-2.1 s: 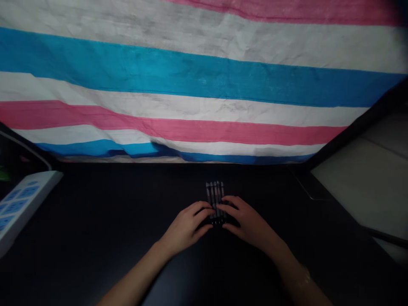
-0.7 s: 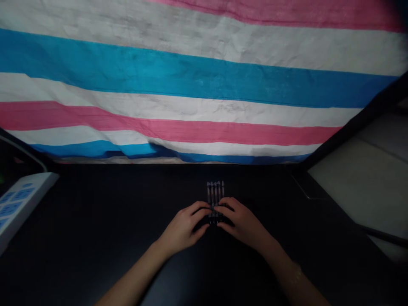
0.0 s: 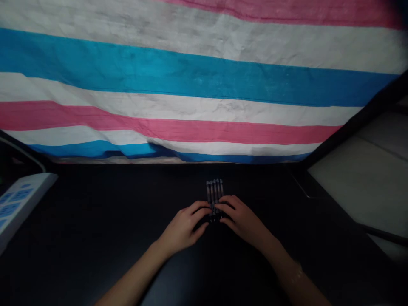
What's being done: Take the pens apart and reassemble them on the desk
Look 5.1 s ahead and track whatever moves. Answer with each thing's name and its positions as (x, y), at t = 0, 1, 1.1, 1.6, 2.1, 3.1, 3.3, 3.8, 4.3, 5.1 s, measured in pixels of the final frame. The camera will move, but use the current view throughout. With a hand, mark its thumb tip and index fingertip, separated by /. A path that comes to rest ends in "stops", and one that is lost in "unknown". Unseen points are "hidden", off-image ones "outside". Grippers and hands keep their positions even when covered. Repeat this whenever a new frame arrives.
clear gel pen with grey grip: (209, 200) (203, 201) (202, 201) (204, 203) (205, 215) (204, 222) stops
left hand: (206, 223)/(214, 214) (196, 214)/(210, 210) (196, 213)/(207, 213) (204, 224)/(216, 219) (201, 203)/(199, 185) (206, 208)/(207, 203) stops
right hand: (223, 217)/(214, 206) (224, 213)/(216, 209) (222, 215)/(216, 213) (210, 225)/(207, 234) (208, 233)/(204, 248) (207, 238)/(204, 244) (208, 233)/(200, 244) (205, 243)/(204, 244) (207, 238)/(200, 245) (205, 250)/(202, 253)

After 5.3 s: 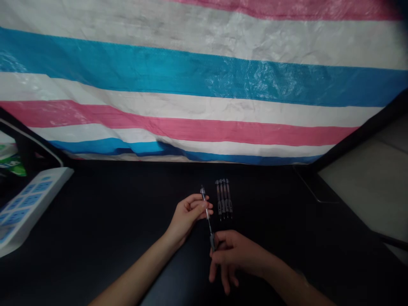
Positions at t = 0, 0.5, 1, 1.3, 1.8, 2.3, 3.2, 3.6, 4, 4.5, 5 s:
left hand: (210, 203)/(208, 199) (198, 192)/(196, 191) (208, 201)/(203, 201) (214, 210)/(208, 209) (212, 207)/(208, 208) (211, 206)/(207, 207) (211, 207)/(210, 205) (213, 207)/(206, 187) (212, 206)/(206, 192) (211, 205)/(205, 189) (210, 203)/(204, 191)
right hand: (211, 258)/(212, 254) (212, 267)/(214, 257) (212, 262)/(214, 253) (211, 246)/(214, 248) (212, 239)/(212, 244) (214, 232)/(205, 243) (212, 238)/(206, 241) (220, 241)/(208, 234) (222, 243)/(208, 235) stops

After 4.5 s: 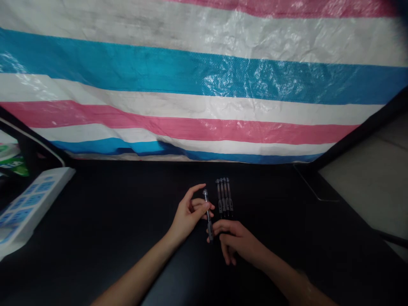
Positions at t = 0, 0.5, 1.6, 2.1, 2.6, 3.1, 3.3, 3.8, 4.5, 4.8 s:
clear gel pen with grey grip: (208, 217) (207, 217) (203, 209) (215, 210) (213, 204) stops
clear gel pen with grey grip: (220, 199) (220, 199) (220, 199) (220, 199) (220, 199) (220, 201) (221, 205) (236, 208) (205, 214) (209, 216)
left hand: (212, 204)/(205, 187) (210, 202)/(204, 189) (206, 200)/(202, 182) (218, 238)/(219, 215) (217, 227)/(220, 209) (216, 226)/(221, 205) (217, 226)/(221, 205) (208, 205)/(209, 195) (202, 193)/(203, 191) (206, 197)/(212, 199)
right hand: (221, 241)/(211, 237) (221, 241)/(211, 235) (224, 228)/(219, 229) (225, 221)/(215, 216) (222, 220)/(215, 218) (221, 223)/(217, 228) (225, 226)/(216, 231) (253, 213)/(257, 215) (217, 241)/(220, 221) (214, 234)/(203, 246)

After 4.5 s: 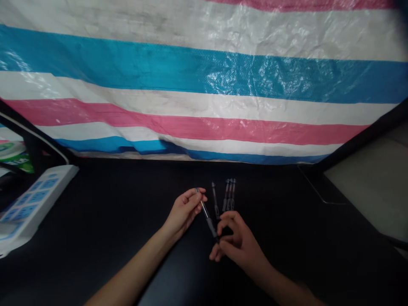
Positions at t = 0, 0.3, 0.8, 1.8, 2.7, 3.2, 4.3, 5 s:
clear gel pen with grey grip: (207, 214) (211, 216) (212, 221) (211, 222) (211, 223) (211, 223) (204, 218) (205, 219)
left hand: (203, 193)/(205, 191) (208, 197)/(213, 199) (210, 199)/(215, 203) (212, 200)/(216, 203) (211, 199)/(216, 202) (211, 200)/(216, 203) (194, 186)/(198, 188) (200, 191)/(203, 194)
right hand: (218, 242)/(222, 221) (215, 235)/(204, 246) (211, 244)/(204, 247) (215, 234)/(209, 246) (215, 236)/(209, 244) (213, 243)/(206, 250) (213, 261)/(217, 251) (213, 259)/(217, 250)

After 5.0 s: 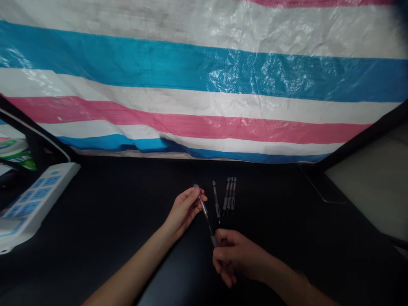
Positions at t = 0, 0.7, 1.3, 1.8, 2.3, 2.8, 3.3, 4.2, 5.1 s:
left hand: (201, 189)/(204, 192) (209, 198)/(211, 203) (208, 198)/(211, 204) (209, 198)/(212, 203) (208, 197)/(212, 202) (210, 198)/(214, 203) (212, 201)/(216, 200) (214, 204)/(210, 186) (211, 199)/(203, 183)
right hand: (213, 256)/(218, 247) (214, 237)/(219, 241) (216, 228)/(210, 244) (213, 238)/(213, 242) (212, 241)/(217, 244) (214, 238)/(215, 247) (216, 231)/(212, 242) (227, 242)/(215, 240) (227, 242)/(214, 238)

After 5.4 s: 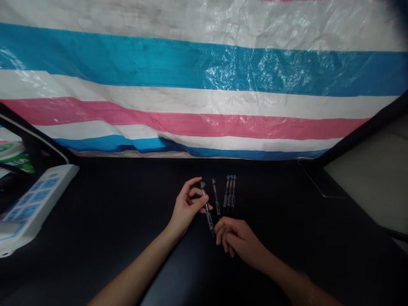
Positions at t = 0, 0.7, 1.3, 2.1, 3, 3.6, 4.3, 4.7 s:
clear gel pen with grey grip: (207, 209) (207, 208) (212, 203) (213, 197) stops
clear gel pen with grey grip: (226, 195) (226, 195) (226, 195) (226, 195) (225, 195) (227, 200) (234, 197) (219, 209)
left hand: (209, 196)/(201, 180) (208, 195)/(201, 182) (209, 199)/(206, 181) (221, 222)/(223, 213) (222, 222)/(223, 212) (222, 221)/(224, 212) (208, 197)/(201, 206) (207, 193)/(208, 190)
right hand: (228, 239)/(215, 235) (227, 239)/(215, 237) (228, 239)/(216, 240) (228, 215)/(218, 201) (227, 217)/(220, 217) (229, 218)/(221, 223) (255, 210)/(257, 216) (241, 237)/(239, 248)

